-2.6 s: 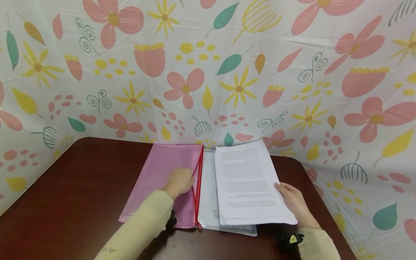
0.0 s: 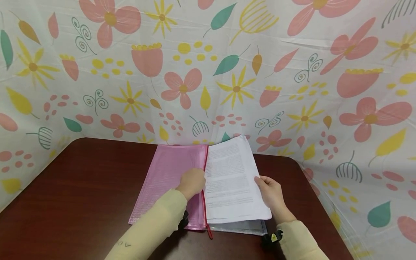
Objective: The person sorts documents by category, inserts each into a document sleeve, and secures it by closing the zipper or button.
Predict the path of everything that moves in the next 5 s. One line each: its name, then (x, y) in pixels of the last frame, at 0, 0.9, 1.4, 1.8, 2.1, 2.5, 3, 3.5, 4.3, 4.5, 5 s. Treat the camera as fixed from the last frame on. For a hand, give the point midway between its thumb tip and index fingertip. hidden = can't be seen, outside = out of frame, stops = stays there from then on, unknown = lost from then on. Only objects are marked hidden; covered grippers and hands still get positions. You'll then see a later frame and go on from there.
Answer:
stack of printed white papers: (232, 181) (229, 181) (227, 181) (224, 181) (222, 181) (219, 181) (217, 180) (214, 180) (210, 180) (208, 180) (207, 181)
right hand: (262, 177) (263, 179) (260, 180) (257, 181) (255, 181) (252, 181) (250, 181) (248, 180) (243, 181) (242, 180) (239, 181)

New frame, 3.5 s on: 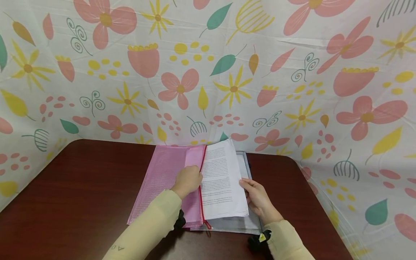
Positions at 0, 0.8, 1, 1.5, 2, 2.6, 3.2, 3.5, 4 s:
stack of printed white papers: (213, 181) (208, 181) (207, 181) (205, 181) (202, 180) (199, 181) (194, 181) (193, 181) (189, 182)
right hand: (246, 180) (241, 181) (240, 180) (237, 180) (235, 180) (231, 180) (228, 180) (226, 181) (222, 182)

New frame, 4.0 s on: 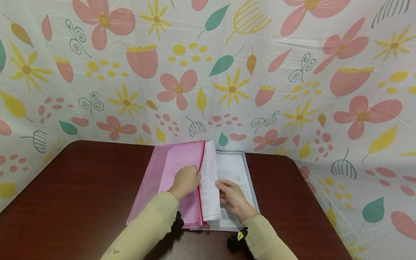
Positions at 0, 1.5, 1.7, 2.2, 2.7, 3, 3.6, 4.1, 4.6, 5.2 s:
stack of printed white papers: (188, 182) (182, 182) (182, 182) (182, 183) (180, 183) (180, 182) (177, 182) (174, 182) (173, 182) (168, 180)
right hand: (221, 182) (217, 176) (218, 172) (217, 171) (215, 175) (216, 178) (215, 179) (211, 180) (212, 179) (209, 199)

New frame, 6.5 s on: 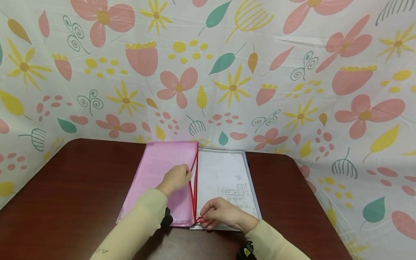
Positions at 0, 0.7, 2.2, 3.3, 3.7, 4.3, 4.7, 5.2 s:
left hand: (196, 175) (202, 193) (199, 200) unknown
right hand: (208, 217) (212, 224) (207, 223) (204, 225) (205, 227) (209, 217) (205, 225) (209, 229)

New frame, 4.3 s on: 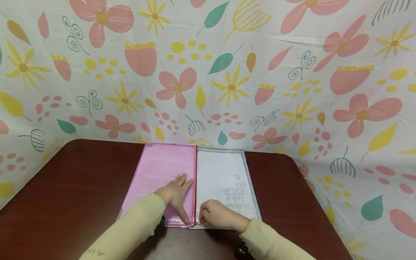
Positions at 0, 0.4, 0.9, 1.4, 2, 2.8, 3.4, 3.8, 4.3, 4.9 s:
right hand: (209, 217) (204, 224) (208, 229) (207, 222) (205, 225) (201, 219) (201, 212) (202, 209) (202, 205) (202, 201)

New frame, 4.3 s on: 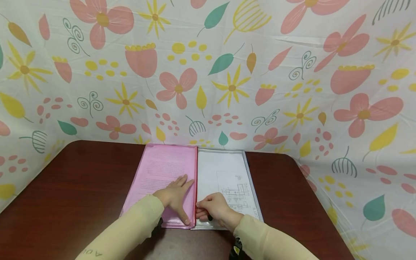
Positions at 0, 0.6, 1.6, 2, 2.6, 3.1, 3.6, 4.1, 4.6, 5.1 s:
right hand: (203, 206) (203, 202) (203, 198) (203, 194) (204, 190) (205, 196) (204, 193) (204, 191) (204, 191) (204, 188)

